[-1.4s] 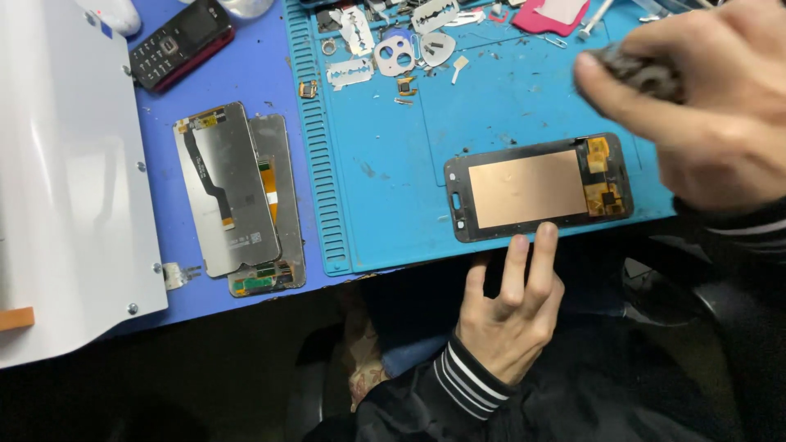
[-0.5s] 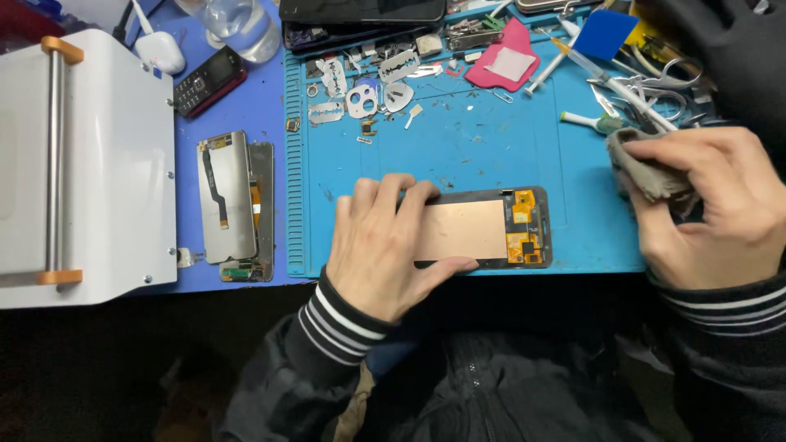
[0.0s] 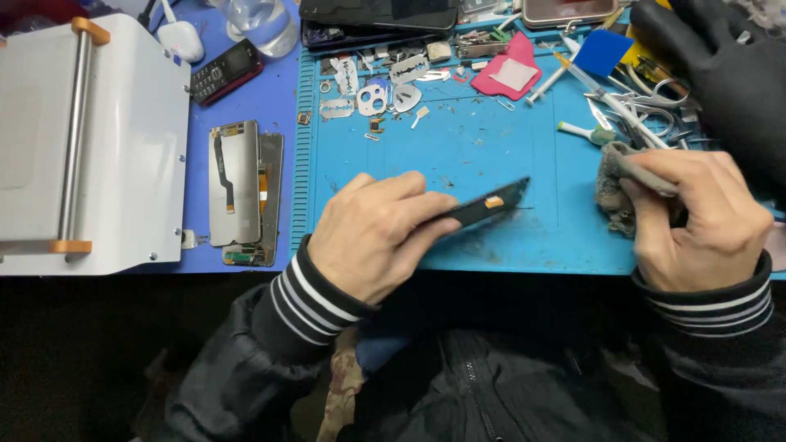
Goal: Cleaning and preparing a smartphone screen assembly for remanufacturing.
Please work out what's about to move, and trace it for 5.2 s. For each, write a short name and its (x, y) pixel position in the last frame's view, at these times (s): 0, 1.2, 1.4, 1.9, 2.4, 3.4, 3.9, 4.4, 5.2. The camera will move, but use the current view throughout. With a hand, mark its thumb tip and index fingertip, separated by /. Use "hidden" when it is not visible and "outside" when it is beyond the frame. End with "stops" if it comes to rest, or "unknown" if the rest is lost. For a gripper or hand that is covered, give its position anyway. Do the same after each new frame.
copper-backed phone screen assembly: (461, 215) (307, 222) (338, 214) (348, 217) (415, 185) (442, 201) (438, 198) (444, 188) (444, 188)
dirty grey cloth: (624, 187) (383, 173) (661, 363) (415, 148) (656, 264) (619, 215) hidden hidden hidden
left hand: (454, 223)/(452, 211) (219, 224)/(303, 155) (248, 200)/(331, 148) (358, 236)/(335, 159) (362, 160)/(398, 123) (483, 238)/(456, 140) (461, 200)/(451, 155) (427, 177)/(436, 149) (427, 184)/(418, 150)
right hand: (634, 171)/(635, 158) (385, 165)/(385, 166) (553, 185)/(527, 191) (426, 141)/(413, 141) (687, 245)/(640, 268) (643, 187)/(631, 183) unknown

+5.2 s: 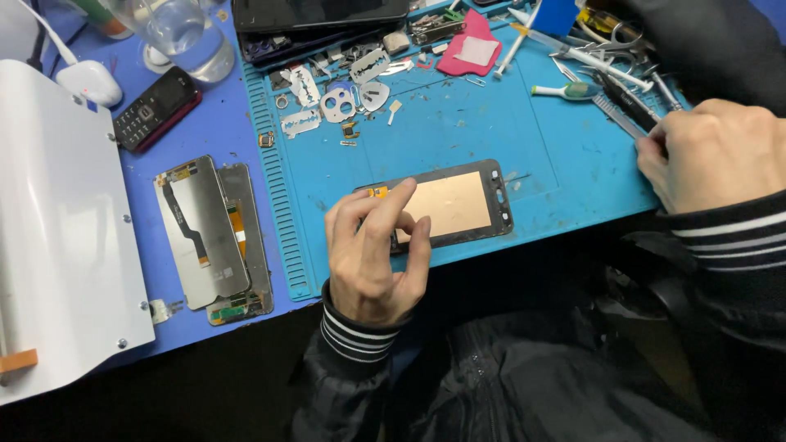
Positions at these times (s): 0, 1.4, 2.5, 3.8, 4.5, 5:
copper-backed phone screen assembly: (430, 209) (443, 224) (450, 209) (441, 228) stops
steel scalpel: (619, 119) (650, 183) (511, 234) (563, 200) (562, 187) (605, 198)
left hand: (421, 215)/(407, 185) (488, 245)/(457, 183) (483, 220)/(464, 171) (461, 209)/(484, 175) (459, 208)/(485, 183) (464, 228)/(477, 175)
right hand: (645, 138)/(663, 147) (658, 201)/(647, 178) (509, 270)/(492, 266) (528, 224)/(517, 197) (539, 222)/(539, 211) (575, 205)/(568, 216)

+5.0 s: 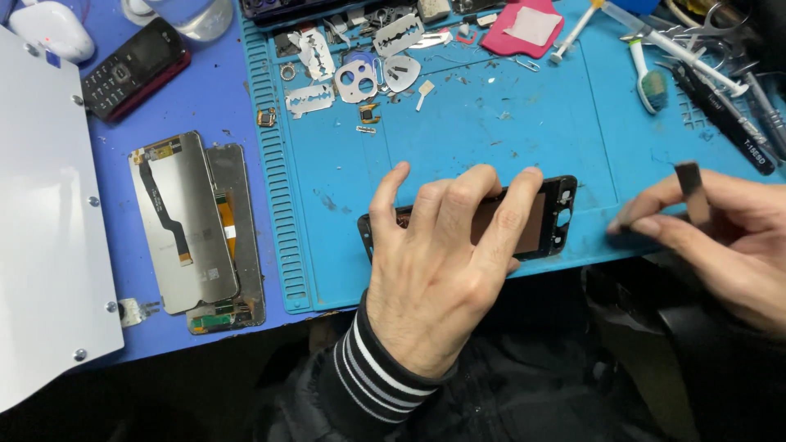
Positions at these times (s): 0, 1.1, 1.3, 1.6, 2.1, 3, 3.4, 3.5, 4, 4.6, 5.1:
copper-backed phone screen assembly: (469, 227) (465, 221) (465, 222) (466, 219) (466, 222) (471, 225) (470, 223) (471, 222) (482, 241) (474, 234) (466, 229)
steel scalpel: (698, 206) (644, 194) (697, 141) (702, 150) stops
small steel nippers: hidden hidden hidden hidden outside (640, 195) (640, 212) (639, 219) (641, 240) (682, 158) (652, 198)
left hand: (499, 228)/(529, 167) (508, 258)/(527, 164) (504, 250)/(528, 168) (505, 254)/(530, 171) (511, 261)/(529, 168) (513, 263)/(535, 171) (513, 270)/(525, 171) (513, 269)/(525, 170) (525, 215)/(551, 186) (509, 216)/(533, 179) (511, 265)/(509, 163)
right hand: (631, 209)/(620, 221) (600, 200)/(610, 163) (693, 140)/(677, 110) (752, 34)/(734, 3) (732, 72)/(717, 42) (661, 219)/(611, 191) (648, 239)/(620, 212) (639, 248)/(632, 225) (627, 261)/(674, 256) (656, 183)/(694, 169) (649, 236)/(654, 183)

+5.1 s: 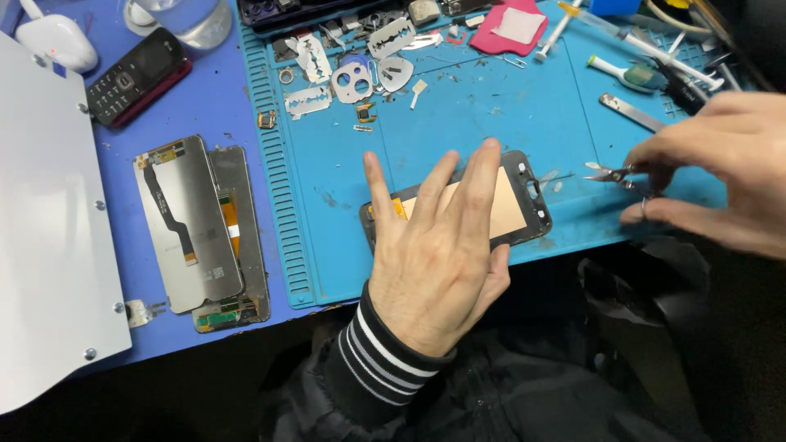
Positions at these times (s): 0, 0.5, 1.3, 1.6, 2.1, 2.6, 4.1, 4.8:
copper-backed phone screen assembly: (457, 211) (471, 207) (477, 203) (477, 199) stops
steel scalpel: (641, 119) (641, 119) (701, 155) (663, 139) (670, 183) (683, 149) (601, 168) (598, 172)
small steel nippers: (629, 177) (747, 25) (696, 63) hidden hidden hidden hidden hidden
left hand: (501, 246)/(492, 145) (502, 242)/(477, 155) (533, 241)/(485, 143) (530, 231)/(494, 144) (530, 224)/(499, 147) (532, 221)/(501, 158) (531, 223)/(502, 174) (530, 224)/(500, 175)
right hand: (631, 215)/(633, 166) (770, 16)/(753, 13) (691, 168)/(674, 177) (693, 178)/(647, 182) (667, 214)/(687, 175) (700, 187)/(681, 169) (677, 230)/(619, 206) (678, 246)/(618, 207)

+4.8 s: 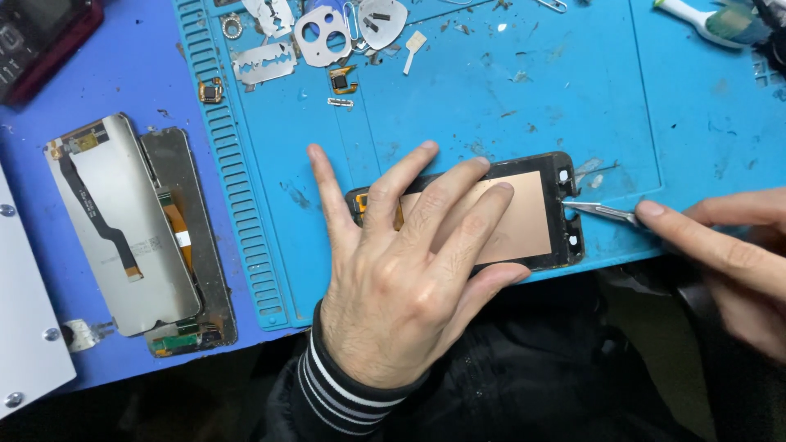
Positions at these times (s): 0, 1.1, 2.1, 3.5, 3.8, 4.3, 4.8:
steel scalpel: (639, 220) (632, 236) (617, 238) (658, 227) (656, 236) (735, 181) (668, 102)
right hand: (715, 258)/(650, 209) (650, 247)/(644, 214) (643, 245)/(633, 208) (657, 219)/(662, 195) (673, 241)/(671, 209) (753, 191)/(735, 157) outside

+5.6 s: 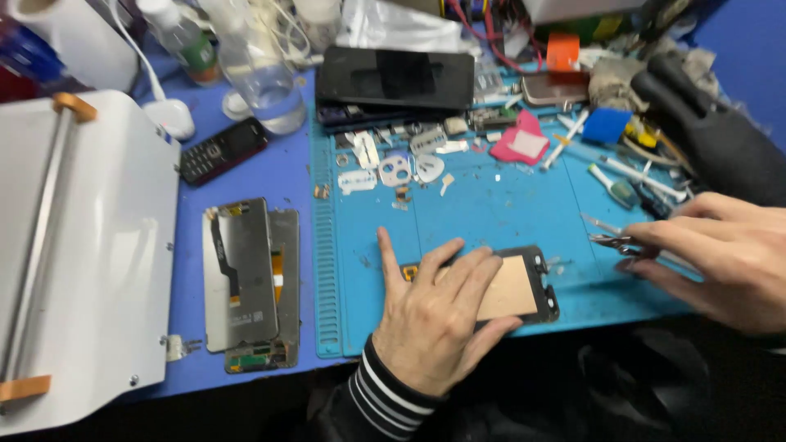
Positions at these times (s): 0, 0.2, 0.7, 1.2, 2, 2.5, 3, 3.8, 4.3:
small steel nippers: (629, 246) (584, 260) (582, 260) (576, 264) (569, 268) (611, 242) (672, 206) stops
right hand: (629, 261)/(626, 230) (628, 263)/(586, 231) (612, 247)/(580, 227) (605, 254)/(569, 235) (612, 257)/(577, 245) unknown

